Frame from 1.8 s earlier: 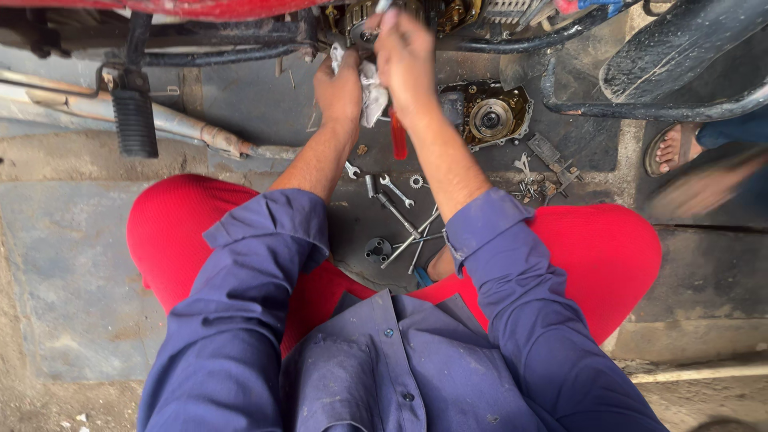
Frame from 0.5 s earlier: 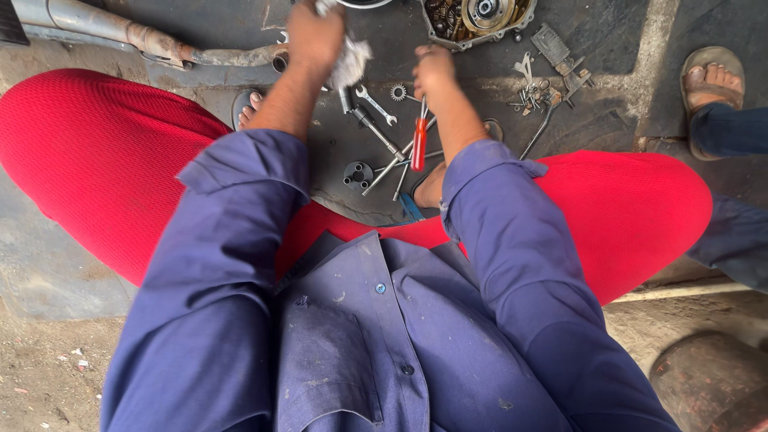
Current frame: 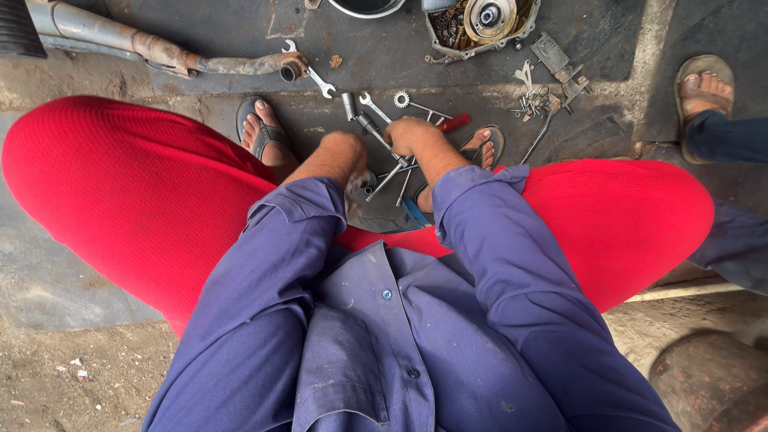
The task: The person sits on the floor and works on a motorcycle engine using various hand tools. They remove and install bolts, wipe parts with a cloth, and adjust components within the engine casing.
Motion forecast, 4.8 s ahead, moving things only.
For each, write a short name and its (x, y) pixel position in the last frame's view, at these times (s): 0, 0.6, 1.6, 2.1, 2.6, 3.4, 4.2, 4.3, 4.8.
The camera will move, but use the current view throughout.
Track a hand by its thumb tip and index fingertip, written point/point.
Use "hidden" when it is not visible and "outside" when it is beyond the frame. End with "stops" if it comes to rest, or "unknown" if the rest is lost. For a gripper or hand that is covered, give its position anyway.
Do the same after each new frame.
white cloth rag: (359, 192) (360, 215) stops
sliding-bar socket wrench with extension: (401, 162) (407, 164) (407, 164) (407, 164) (407, 164) (398, 170) (430, 186) (429, 178) (486, 121)
silver deep socket: (349, 106) (350, 101) (352, 100) hidden hidden hidden hidden (370, 100) (419, 93)
dark notched socket: (366, 122) (366, 122) (366, 122) (366, 122) (366, 122) (384, 138) hidden hidden hidden
left hand: (360, 165)/(356, 150) (363, 137)/(365, 126) (366, 97)/(333, 94) (382, 114)/(349, 133) (379, 100)/(348, 117) (400, 126)/(386, 132) (354, 95)/(329, 104) (380, 83)/(342, 97) (444, 24)/(457, 101)
right hand: (385, 150)/(373, 139) (445, 154)/(410, 128) (540, 89)/(546, 67) outside (496, 134)/(484, 135) (373, 153)/(384, 143) (385, 166)/(408, 178) (390, 149)/(410, 161) (441, 93)/(429, 105)

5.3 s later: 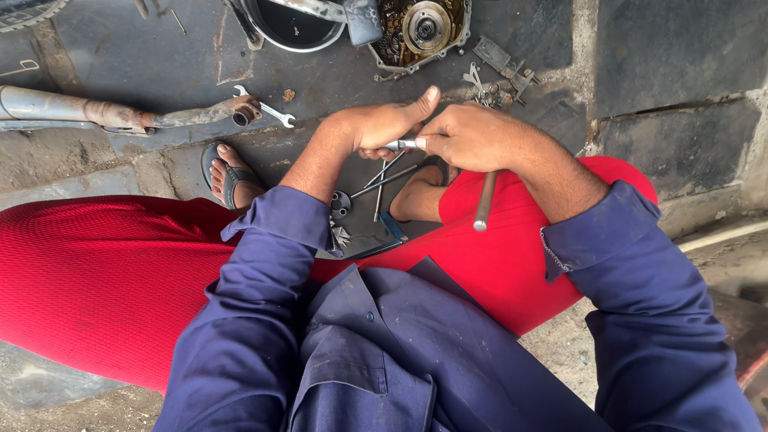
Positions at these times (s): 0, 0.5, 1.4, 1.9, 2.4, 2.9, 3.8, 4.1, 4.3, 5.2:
sliding-bar socket wrench with extension: (490, 178) (418, 171) (380, 117) (389, 76) (396, 69) (389, 79) (386, 63) (400, 47) (390, 64) (393, 66)
silver deep socket: (392, 144) (347, 94) outside outside outside outside outside outside outside outside
left hand: (433, 91)/(418, 148) outside (331, 8)/(343, 43) outside/(301, 19) outside outside/(301, 5) outside (309, 23)/(305, 31) (305, 35)/(307, 26) (299, 43)/(297, 28)
right hand: (421, 145)/(436, 157) (376, 118)/(362, 131) (367, 111)/(364, 128) (466, 26)/(436, 61) (507, 4)/(473, 38) (479, 33)/(453, 61) (497, 1)/(467, 30) outside outside/(481, 20) outside/(469, 28)

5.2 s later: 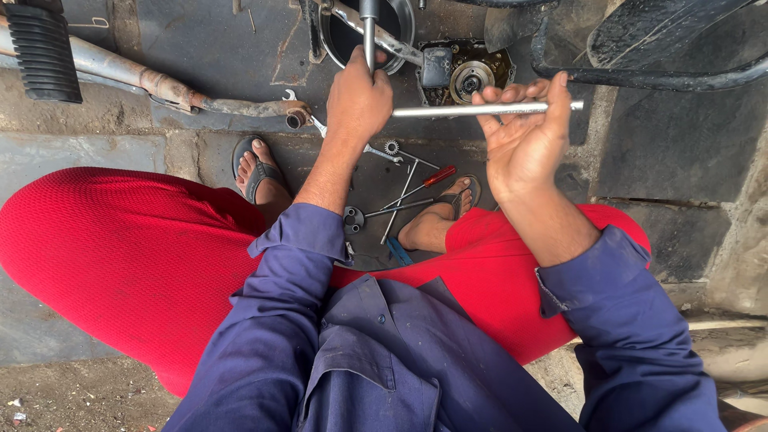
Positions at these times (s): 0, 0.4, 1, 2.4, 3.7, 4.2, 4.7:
sliding-bar socket wrench with extension: (460, 110) (455, 113) (444, 110) (483, 137) (533, 123) (426, 197) (451, 175)
silver deep socket: (368, 7) (368, 6) (367, 6) (373, 16) (404, 11) (384, 111) (372, 170)
left hand: (378, 72)/(378, 59) (375, 71)/(372, 57) (377, 67)/(372, 53) (379, 69)/(378, 58) (380, 11)/(412, 40) (373, 153)/(366, 182) (376, 153)/(377, 146)
right hand: (568, 74)/(534, 97) (545, 88)/(516, 103) (529, 92)/(506, 103) (535, 96)/(514, 104) (609, 97)/(575, 102) (393, 201)/(397, 194) (418, 125)/(431, 123)

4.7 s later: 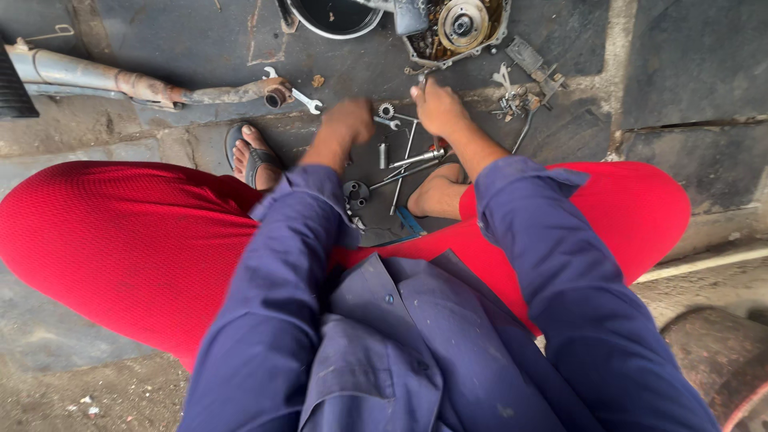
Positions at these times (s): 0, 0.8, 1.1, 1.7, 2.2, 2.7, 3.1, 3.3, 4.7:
sliding-bar socket wrench with extension: (432, 134) (376, 70) stops
long T-handle socket wrench: (404, 164) (404, 164) (397, 165) (395, 162) (379, 177) (356, 138) (340, 39) (337, 34) (311, 21)
left hand: (365, 120)/(366, 112) (215, 121)/(207, 102) (224, 139)/(229, 115) (239, 133)/(236, 107) (244, 118)/(248, 95) (300, 153)/(287, 135) (382, 143)/(379, 164) (371, 120)/(364, 142) (354, 90)/(360, 92)
right hand: (405, 81)/(420, 77) (376, 176)/(374, 169) (377, 182)/(378, 181) (386, 191)/(382, 188) (359, 201)/(358, 199) (335, 91)/(331, 103) outside outside (258, 78)/(291, 9)

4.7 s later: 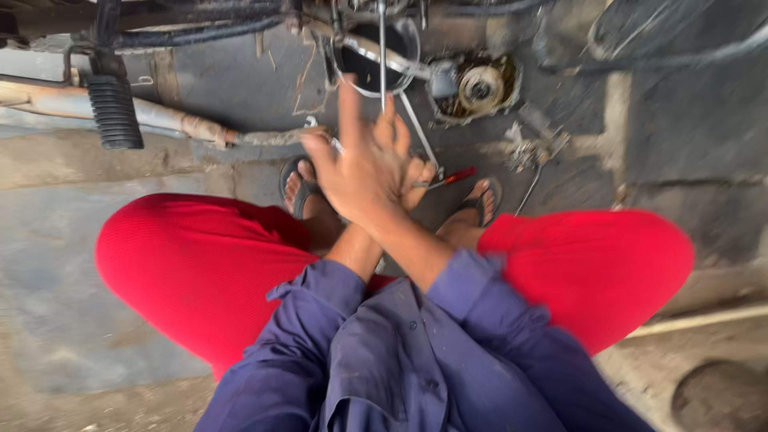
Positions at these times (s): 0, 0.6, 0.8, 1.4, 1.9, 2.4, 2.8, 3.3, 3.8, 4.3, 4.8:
long T-handle socket wrench: (383, 94) (359, 95) (367, 95) (369, 92) (371, 95) (364, 95) (390, 105) (394, 95) stops
left hand: (402, 143)/(407, 145) (366, 135)/(390, 146) (368, 135)/(391, 150) (378, 136)/(386, 141) (366, 124)/(378, 162) (358, 137)/(363, 177) (375, 153)/(397, 147) (398, 148)/(403, 133) (413, 150)/(401, 119) (407, 145)/(401, 117) (400, 124)/(412, 163)
right hand: (332, 132)/(364, 83) (367, 149)/(353, 118) (378, 163)/(365, 129) (378, 152)/(358, 140) (441, 98)/(400, 97) (279, 162)/(286, 153) (332, 177)/(344, 186) (355, 173)/(363, 186) (364, 176)/(374, 187) (360, 180)/(373, 189) (418, 146)/(412, 162)

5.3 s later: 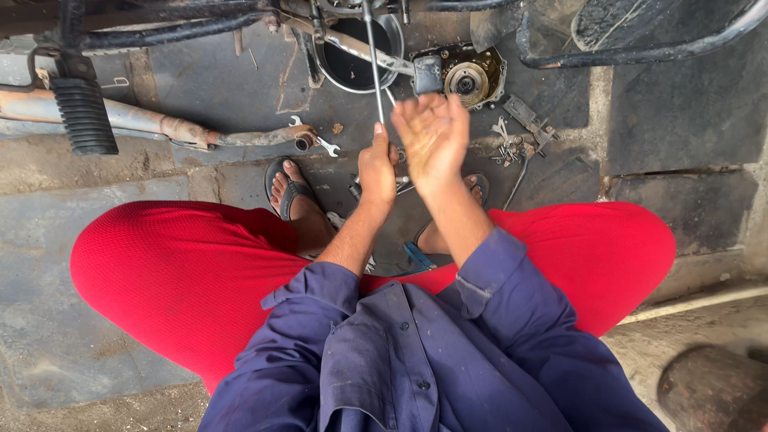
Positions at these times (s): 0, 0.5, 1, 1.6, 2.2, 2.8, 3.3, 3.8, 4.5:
left hand: (376, 123)/(397, 151) (370, 129)/(390, 139) (376, 130)/(396, 133) (381, 133)/(400, 161) (382, 127)/(391, 165) (376, 125)/(388, 159) (379, 124)/(390, 156) (387, 118)/(402, 162) (410, 140)/(397, 157)
right hand: (433, 108)/(405, 118) (404, 98)/(390, 100) (386, 119)/(375, 114) (409, 235)/(380, 184) (332, 207)/(349, 198) (335, 203)/(362, 206) (339, 200)/(364, 204) (406, 149)/(406, 174) (455, 113)/(451, 133)

